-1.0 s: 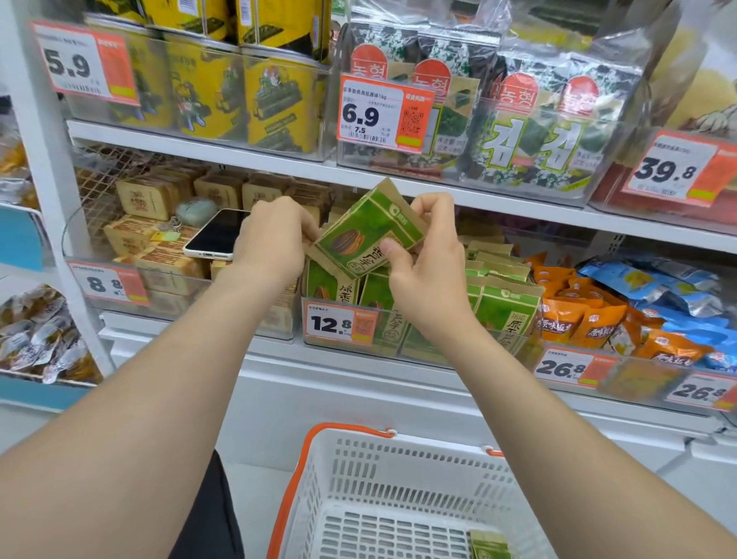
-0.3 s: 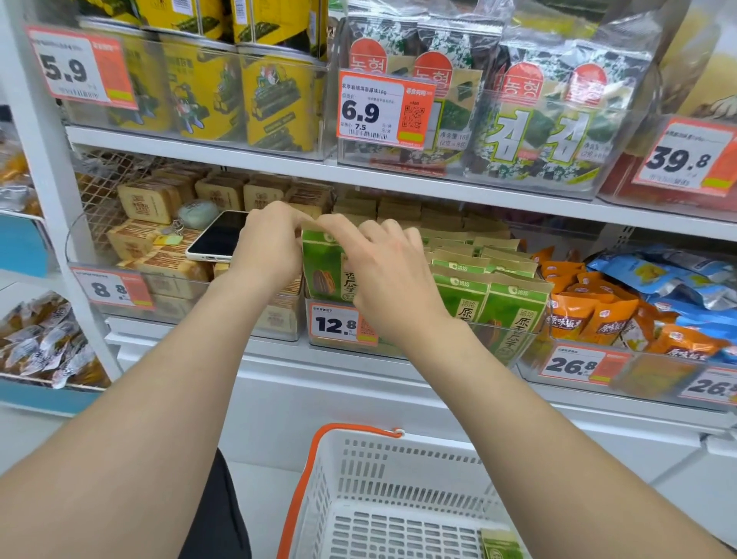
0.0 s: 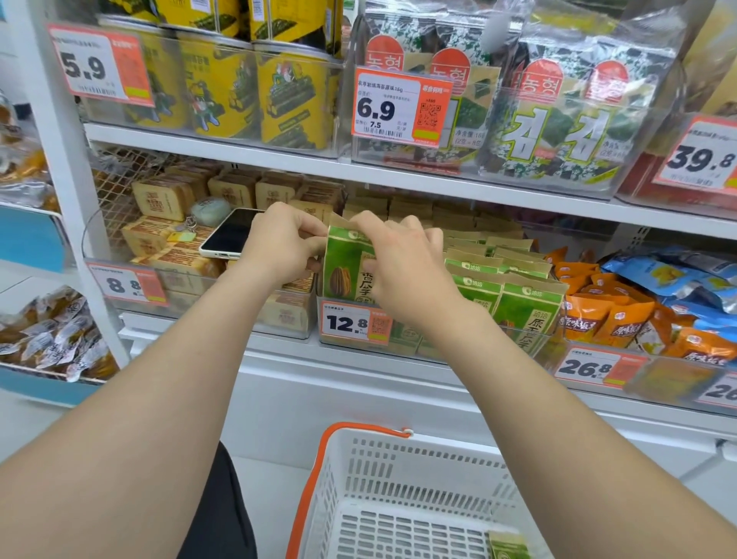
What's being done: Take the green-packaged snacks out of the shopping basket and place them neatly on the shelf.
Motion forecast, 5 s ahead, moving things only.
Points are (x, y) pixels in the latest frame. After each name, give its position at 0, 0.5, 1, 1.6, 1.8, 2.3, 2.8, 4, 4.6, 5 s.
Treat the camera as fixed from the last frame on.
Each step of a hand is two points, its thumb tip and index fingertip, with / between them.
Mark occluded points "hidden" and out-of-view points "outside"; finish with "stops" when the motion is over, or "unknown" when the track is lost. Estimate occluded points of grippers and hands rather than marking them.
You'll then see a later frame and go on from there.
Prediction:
green sunflower seed pack: (509, 549) (509, 549) (509, 549) (509, 549) (509, 549) (509, 549) (509, 549) (509, 549) outside outside
left hand: (326, 238)/(333, 243) (331, 233)/(336, 237) (316, 217)/(325, 226) (338, 232)/(353, 240) (345, 230)/(349, 244) (360, 280)/(375, 214) (428, 305)/(411, 234) outside outside outside
right hand: (377, 266)/(351, 225) (359, 243)/(368, 236) (352, 282)/(351, 272) (352, 271)/(358, 259) (356, 255)/(367, 266) (405, 260)/(400, 237) (428, 287)/(447, 251) (575, 548)/(564, 533) (560, 554)/(550, 539) (560, 537)/(546, 520)

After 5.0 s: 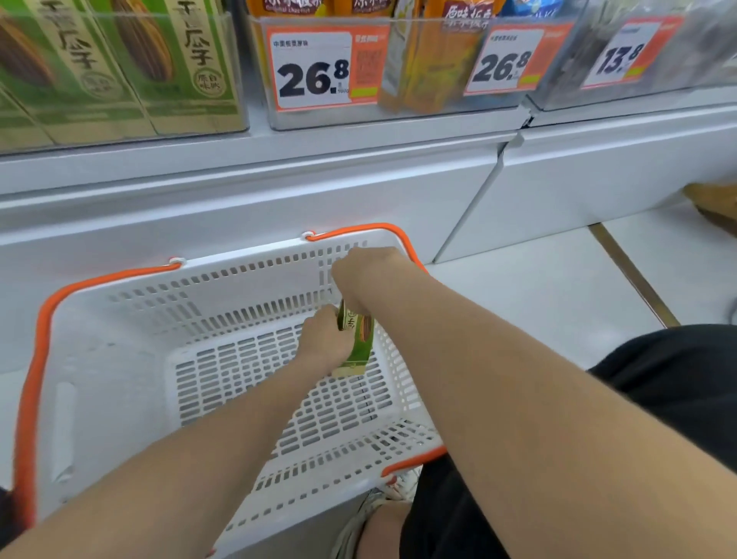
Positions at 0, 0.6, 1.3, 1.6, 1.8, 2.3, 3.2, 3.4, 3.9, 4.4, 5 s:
green sunflower seed pack: (356, 339) (262, 299) outside hidden outside outside outside outside outside hidden hidden
left hand: (348, 324)/(345, 325) (232, 258)/(223, 263) outside outside outside outside outside outside outside outside outside
right hand: (356, 297)/(349, 287) (241, 311)/(236, 270) unknown

